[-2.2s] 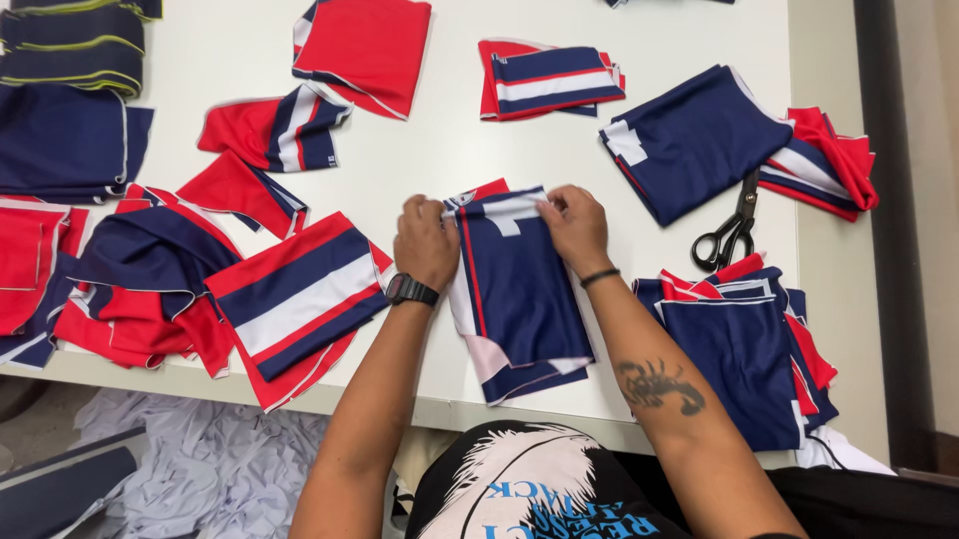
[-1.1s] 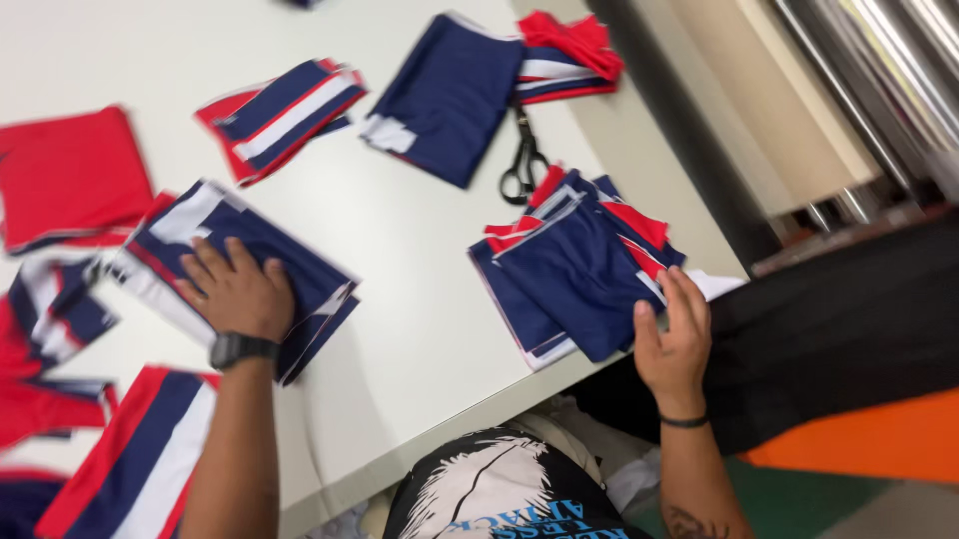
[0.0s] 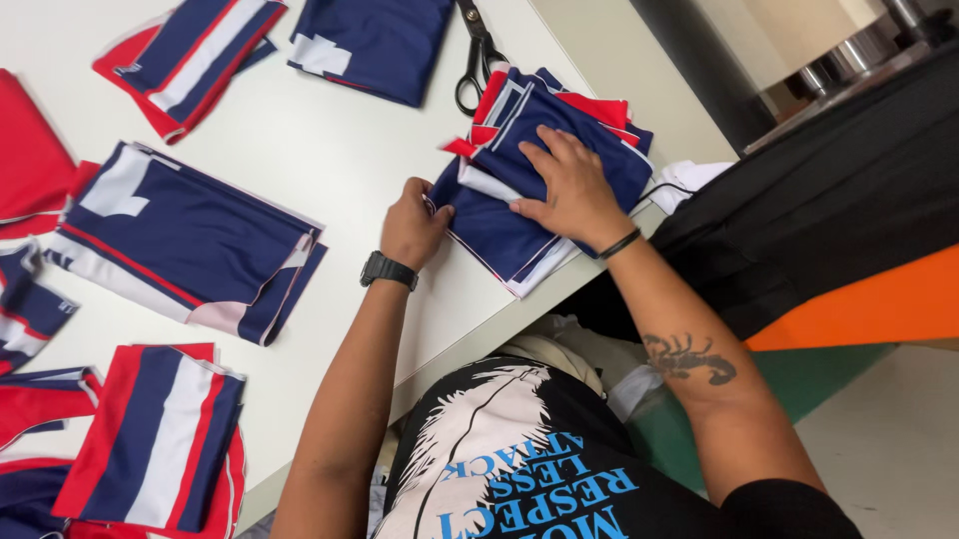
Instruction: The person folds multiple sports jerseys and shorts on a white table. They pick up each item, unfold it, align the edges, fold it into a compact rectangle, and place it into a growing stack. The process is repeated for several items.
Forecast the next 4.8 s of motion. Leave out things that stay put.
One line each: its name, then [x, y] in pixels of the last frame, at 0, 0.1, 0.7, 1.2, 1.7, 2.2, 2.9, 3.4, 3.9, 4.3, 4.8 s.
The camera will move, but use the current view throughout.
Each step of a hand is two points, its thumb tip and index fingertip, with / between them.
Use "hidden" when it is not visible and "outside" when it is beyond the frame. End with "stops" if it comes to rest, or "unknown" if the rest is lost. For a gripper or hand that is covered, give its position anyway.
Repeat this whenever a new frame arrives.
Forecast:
folded navy jersey with red stripe and white side panel: [187, 244] [187, 244] [187, 244] [187, 244] [187, 244] [187, 244] [187, 244] [187, 244] [187, 244] [89, 251] [413, 251]
folded navy fabric with lettered white band: [491, 240] [496, 232] [432, 218] [432, 218] [432, 218] [529, 155] [468, 219] [316, 401] [4, 513] [97, 375] [500, 256]
folded navy and red fabric bundle: [554, 157] [555, 165] [536, 175] [582, 147] [698, 52] [599, 74] stops
left hand: [446, 212]/[426, 195] [443, 209]/[425, 186] [496, 171]/[494, 180] [580, 135]/[577, 86] outside [487, 151]/[456, 129] [389, 253]/[363, 243] [378, 304]/[359, 297] [218, 390]/[157, 411] [211, 309]/[152, 300] [468, 313]/[444, 279]
right hand: [517, 209]/[528, 148] [532, 190]/[539, 136] [541, 164]/[547, 99] [619, 104]/[615, 56] [845, 64]/[758, 21] [633, 38]/[643, 13] [570, 176]/[570, 161] [480, 190]/[484, 171] [136, 214]/[106, 145] [260, 268]/[265, 219] [549, 205]/[528, 166]

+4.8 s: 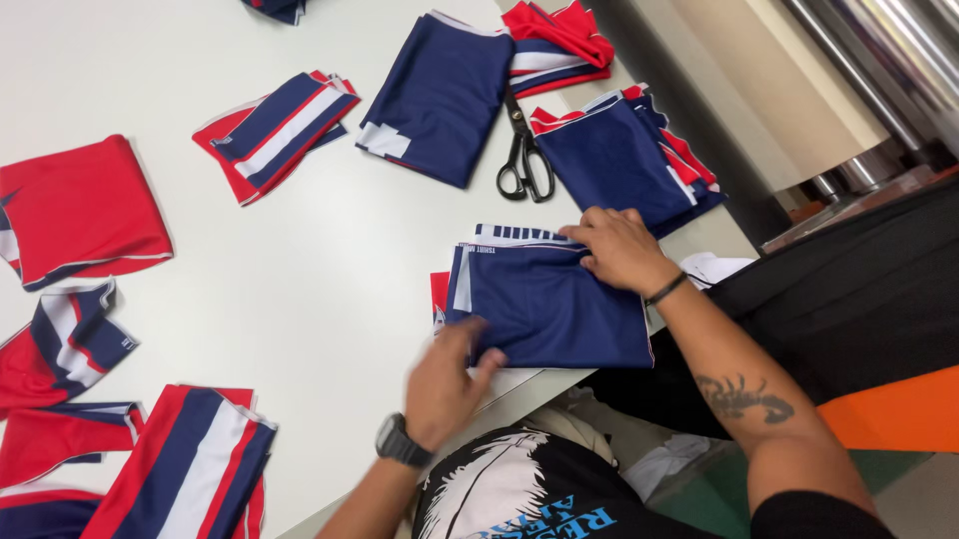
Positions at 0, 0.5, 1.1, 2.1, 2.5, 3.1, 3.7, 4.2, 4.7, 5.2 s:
folded navy fabric with lettered white band: [551, 302] [559, 298] [561, 295] [540, 261] [535, 252] [533, 243] [542, 224] [524, 215] [523, 247] [511, 224]
black scissors: [521, 150] [521, 150] [521, 150] [523, 141] [560, 74] [653, 288] [657, 285] [669, 303] [687, 261] [687, 261]
folded navy jersey with white number: [439, 99] [439, 99] [439, 99] [439, 99] [439, 99] [439, 99] [439, 99] [439, 99] [439, 99] [416, 31]
left hand: [500, 360]/[479, 325] [453, 300]/[439, 290] [524, 325]/[493, 309] [554, 324]/[558, 271] [536, 321]/[543, 271] [517, 292]/[525, 255] [573, 324]/[581, 267] [548, 312]/[577, 279] [396, 339]/[376, 308] [391, 340]/[374, 312]
right hand: [581, 268]/[565, 232] [499, 375]/[497, 313] [593, 292]/[627, 258] [523, 103]/[526, 99] [567, 50]/[579, 38] [679, 260]/[707, 241] [679, 264]/[708, 237] [670, 255]/[716, 221] [492, 138]/[505, 109] [420, 32]/outside

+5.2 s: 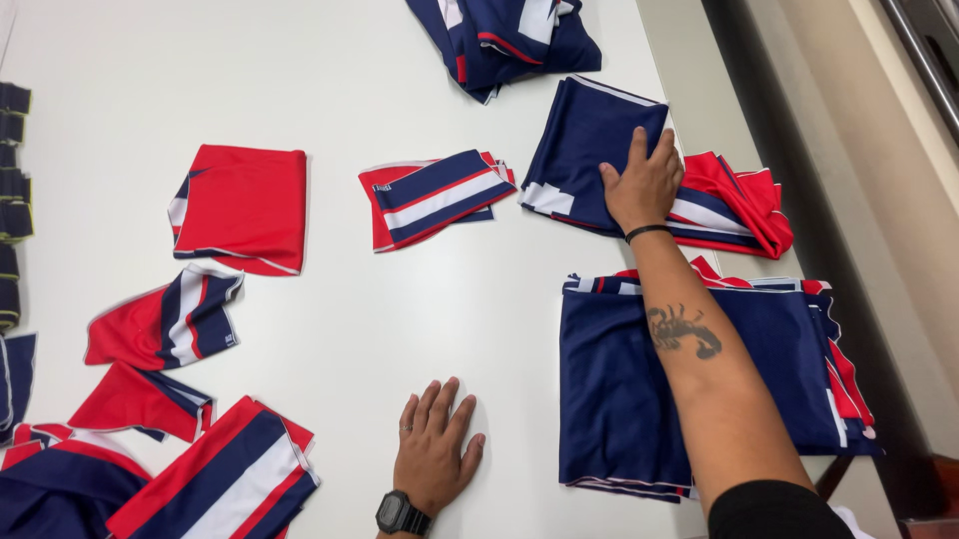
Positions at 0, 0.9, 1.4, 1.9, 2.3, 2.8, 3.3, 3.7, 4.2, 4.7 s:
folded navy jersey with white number: [595, 157] [575, 157] [786, 469] outside outside outside outside hidden hidden hidden
small stack of red, navy and white striped pieces: [437, 198] [437, 198] [437, 198] [437, 198] [437, 198] [437, 198] [437, 198] [437, 198] [437, 198] [365, 165]
right hand: [597, 159]/[639, 121] [593, 152]/[588, 145] [865, 463]/[868, 369] outside outside outside outside [768, 459]/[797, 383] [527, 189]/[534, 168] [557, 28]/[594, 25]

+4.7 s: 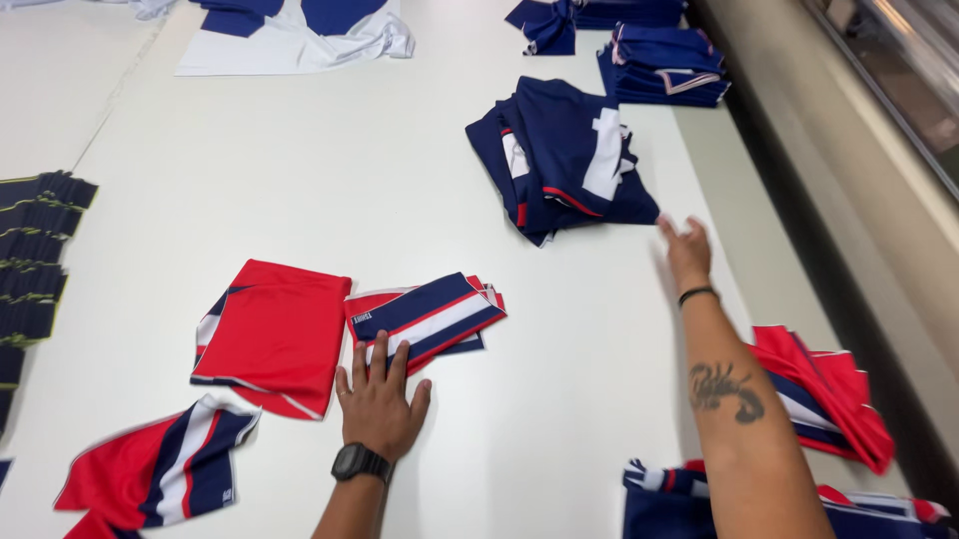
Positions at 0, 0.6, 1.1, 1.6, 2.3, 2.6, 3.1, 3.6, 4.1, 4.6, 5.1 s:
pile of navy numbered jerseys: [559, 157] [537, 152] [587, 252] [549, 418] outside outside outside [550, 415] [594, 407] [599, 406] outside
navy jersey with number 4: hidden hidden hidden hidden hidden hidden hidden hidden [606, 344] [588, 317] outside
small stack of red, navy and white striped pieces: [427, 320] [422, 325] [418, 332] [360, 396] [375, 435] stops
left hand: [424, 382]/[401, 343] [424, 389]/[399, 344] [420, 396]/[393, 355] [387, 439]/[346, 402] outside outside outside [558, 434]/[494, 391] outside outside outside
right hand: [653, 216]/[689, 217] [557, 158]/[575, 165] [639, 272]/[640, 257] [613, 462]/[606, 426] outside outside outside [607, 408]/[699, 377] [611, 394]/[640, 358] [588, 347]/[610, 322] outside

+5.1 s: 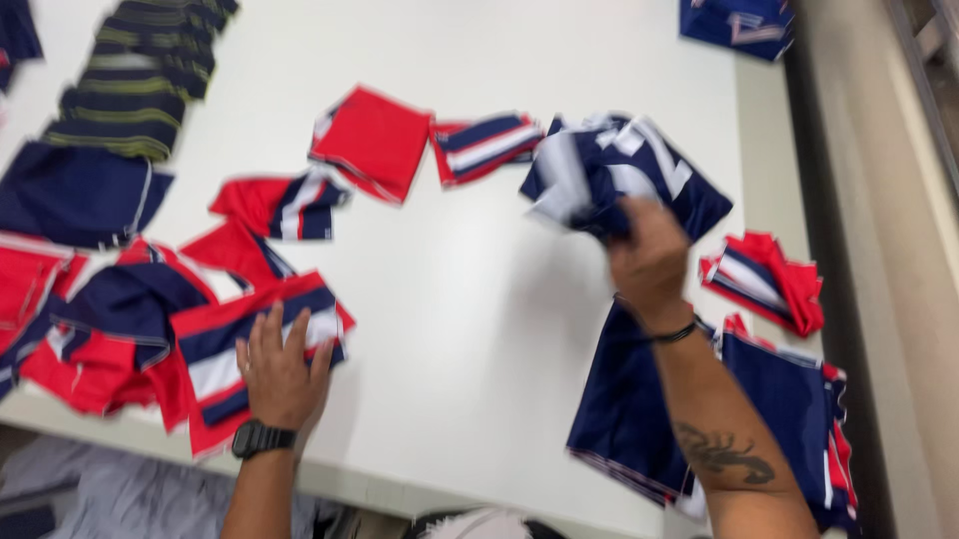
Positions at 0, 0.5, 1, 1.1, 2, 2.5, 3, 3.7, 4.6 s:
navy jersey with number 4: [587, 187] [474, 345] [483, 350] [467, 356] [468, 292] [484, 310] [491, 309] [474, 263] [427, 256]
left hand: [329, 345]/[305, 311] [404, 348]/[396, 328] [471, 336]/[464, 291] [504, 342]/[494, 283] [411, 208]/[402, 185] [483, 211]/[470, 204] [484, 236]/[485, 231] [424, 176]/[398, 119] [234, 71]/[237, 45]
right hand: [628, 232]/[625, 202] [535, 311]/[545, 288] [535, 304]/[541, 290] [529, 332]/[530, 319] [586, 270]/[574, 260] [501, 263]/[494, 258] [533, 281]/[515, 266] [647, 218]/[644, 195] [625, 229]/[620, 216]

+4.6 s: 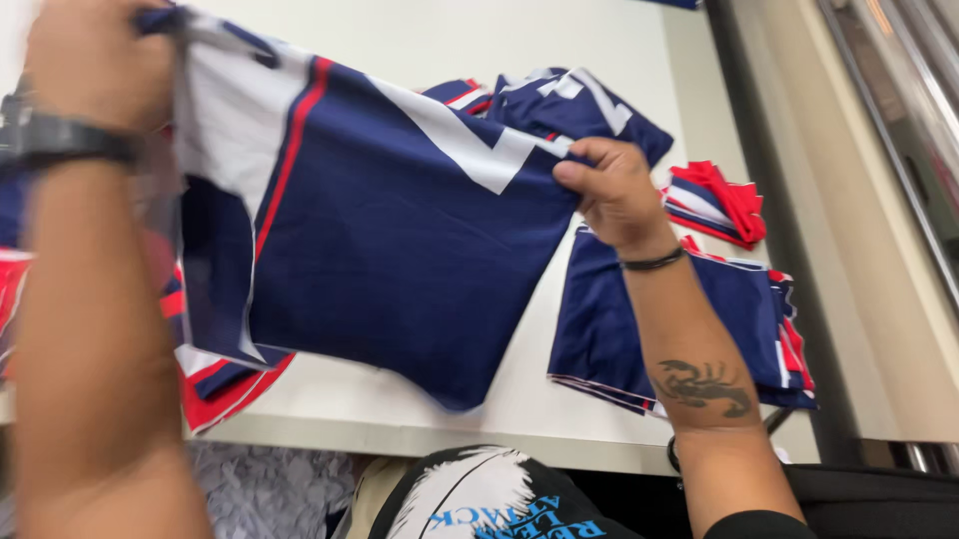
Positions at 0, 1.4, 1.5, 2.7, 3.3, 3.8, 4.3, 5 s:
navy jersey with number 4: [382, 217] [376, 306] [382, 302] [413, 184] [415, 200] [393, 271] [376, 236] [403, 289]
left hand: [168, 49]/[169, 23] [409, 239]/[416, 242] [395, 221]/[402, 229] unknown
right hand: [565, 172]/[560, 161] [463, 310]/[476, 270] [464, 304]/[472, 275] [606, 79]/[619, 64] [659, 109]/[671, 93] [547, 156]/[552, 143] [546, 117]/[549, 108] [577, 263]/[562, 253]

